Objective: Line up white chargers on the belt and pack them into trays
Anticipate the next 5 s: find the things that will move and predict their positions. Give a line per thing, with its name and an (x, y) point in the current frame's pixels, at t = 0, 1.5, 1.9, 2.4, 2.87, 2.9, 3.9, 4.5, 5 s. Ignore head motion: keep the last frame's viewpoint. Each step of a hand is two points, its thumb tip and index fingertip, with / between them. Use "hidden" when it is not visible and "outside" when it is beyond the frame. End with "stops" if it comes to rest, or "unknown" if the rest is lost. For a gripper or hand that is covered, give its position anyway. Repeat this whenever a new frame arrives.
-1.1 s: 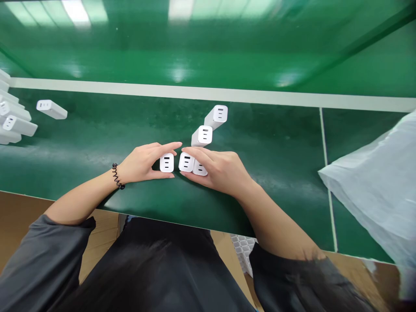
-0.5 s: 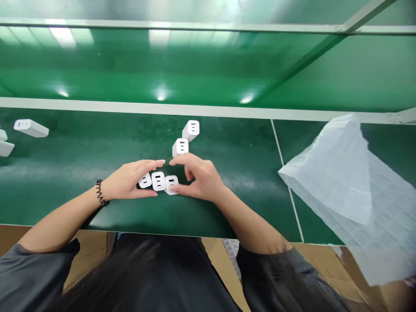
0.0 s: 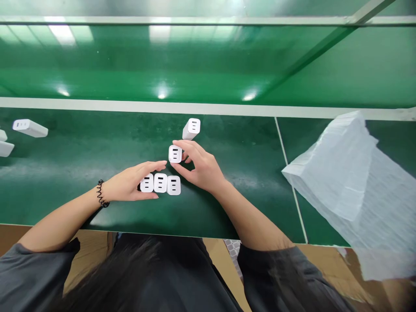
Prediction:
white charger: (147, 183) (148, 183) (147, 184) (147, 182) (147, 182) (148, 182) (146, 180) (144, 169) (143, 166)
left hand: (156, 197)/(166, 163) (154, 199)/(154, 176) (154, 198)/(158, 173) (155, 195)/(157, 170) (155, 195)/(157, 170) (155, 194)/(157, 171) (153, 195)/(154, 171) (151, 181)/(149, 161) (152, 179)/(143, 157)

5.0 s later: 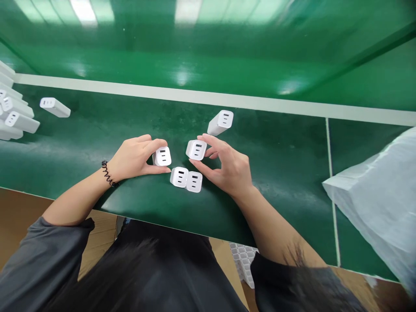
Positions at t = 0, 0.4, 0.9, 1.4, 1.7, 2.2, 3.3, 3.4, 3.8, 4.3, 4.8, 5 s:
white charger: (162, 156) (163, 156) (172, 193) (200, 165) (198, 159) (190, 173) stops
white charger: (196, 150) (201, 142) stops
white charger: (55, 107) (55, 107) (55, 107) (71, 101) (83, 97) (167, 170) (170, 175) (170, 175) (169, 176) (167, 174) stops
left hand: (171, 172)/(163, 148) (171, 171)/(165, 147) (176, 206)/(182, 178) (80, 106)/(35, 81) (103, 113)/(82, 90) (170, 181)/(175, 159) (174, 187)/(180, 164) (174, 187)/(180, 165) (173, 185)/(179, 165) (172, 183)/(178, 163) (170, 180)/(177, 160) (170, 179)/(177, 160)
right hand: (195, 157)/(201, 135) (199, 151)/(205, 129) (176, 192)/(178, 165) (186, 173)/(191, 152) (188, 171)/(199, 148) (185, 177)/(192, 159) (183, 179)/(184, 157) (183, 179)/(185, 158) (183, 179)/(185, 157) (183, 177)/(185, 157) (187, 175)/(187, 157) (188, 175)/(188, 157)

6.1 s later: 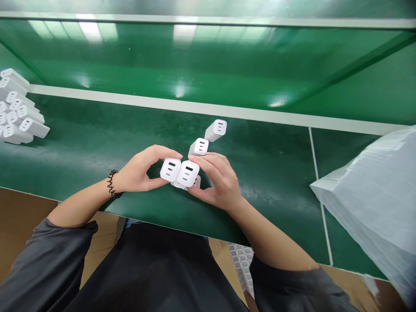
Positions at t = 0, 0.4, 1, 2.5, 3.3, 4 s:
left hand: (173, 180)/(180, 159) (173, 181)/(180, 158) (176, 189)/(191, 162) (177, 187)/(189, 165) (176, 187)/(189, 162) (179, 190)/(188, 166)
right hand: (187, 176)/(188, 160) (185, 177)/(187, 159) (185, 179)/(184, 160) (184, 181)/(184, 160) (180, 185)/(182, 162) (179, 185)/(181, 161)

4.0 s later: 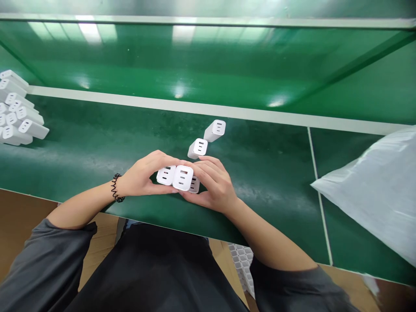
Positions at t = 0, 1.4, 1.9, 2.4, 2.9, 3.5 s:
white charger: (183, 178) (167, 150) (167, 153) (165, 156) (111, 146) (25, 129)
white charger: (198, 148) (180, 160) (179, 158) (176, 157) (113, 126) (39, 123)
white charger: (215, 130) (198, 154) (197, 160) (154, 139) (120, 122) (51, 118)
white charger: (166, 175) (155, 149) (155, 152) hidden hidden (13, 136)
left hand: (178, 191)/(187, 166) (163, 160)/(163, 142) (166, 168)/(170, 141) (167, 170)/(172, 144) (130, 130)/(123, 117) (172, 193)/(176, 150)
right hand: (178, 185)/(180, 162) (184, 166)/(188, 143) (186, 166)/(186, 148) (195, 157)/(181, 150) (197, 154)/(183, 147) (184, 201)/(175, 166)

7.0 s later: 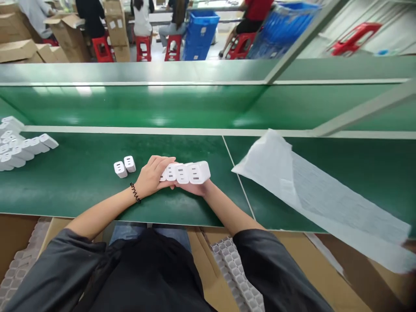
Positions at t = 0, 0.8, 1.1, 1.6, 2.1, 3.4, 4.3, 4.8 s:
white charger: (199, 172) (179, 157) (182, 153) (177, 161) (174, 173) (171, 168) (189, 160) (186, 158)
white charger: (183, 173) (170, 162) (171, 156) (164, 163) (160, 171) (159, 170) (178, 158) (174, 154)
white charger: (172, 172) (162, 168) (162, 173) stops
white charger: (162, 177) (152, 171) stops
left hand: (177, 181)/(174, 159) (166, 174)/(160, 161) (160, 178)/(157, 165) (165, 176)/(162, 151) (162, 177)/(165, 157) (164, 177)/(164, 160) (158, 181)/(157, 152) (140, 183)/(146, 153)
right hand: (184, 165)/(164, 170) (176, 159)/(168, 161) (178, 157)/(173, 155) (174, 162)/(166, 158) (170, 171)/(164, 165) (174, 177)/(167, 159) (180, 165)/(177, 149) (165, 169)/(140, 169)

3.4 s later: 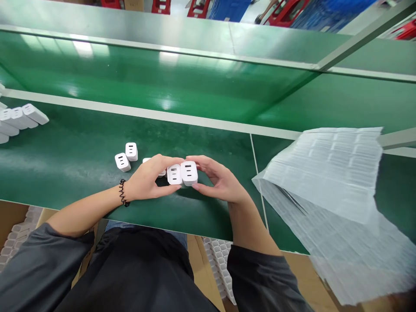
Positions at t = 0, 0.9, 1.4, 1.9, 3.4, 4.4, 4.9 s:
white charger: (189, 172) (210, 161) (210, 162) (210, 162) (193, 172) (196, 176) (200, 177)
white charger: (174, 174) (196, 157) (195, 155) (195, 155) (180, 164) (183, 174) (189, 177)
white charger: (170, 169) (170, 169) (170, 169) hidden (167, 165) (171, 172) (178, 176)
white charger: (159, 169) (159, 169) (159, 169) hidden (157, 168) (161, 170) (168, 173)
white charger: (146, 161) (146, 161) (146, 161) hidden hidden hidden (159, 168)
left hand: (179, 184)/(183, 163) (168, 182)/(171, 147) (145, 182)/(157, 146) (148, 186)/(159, 145) (170, 175)/(170, 157) (171, 184)/(179, 159) (162, 180)/(174, 154)
right hand: (191, 185)/(186, 161) (196, 166)/(196, 145) (178, 170)/(148, 167) (166, 183)/(159, 153) (187, 182)/(179, 155) (185, 192)/(176, 160) (185, 189)/(175, 164)

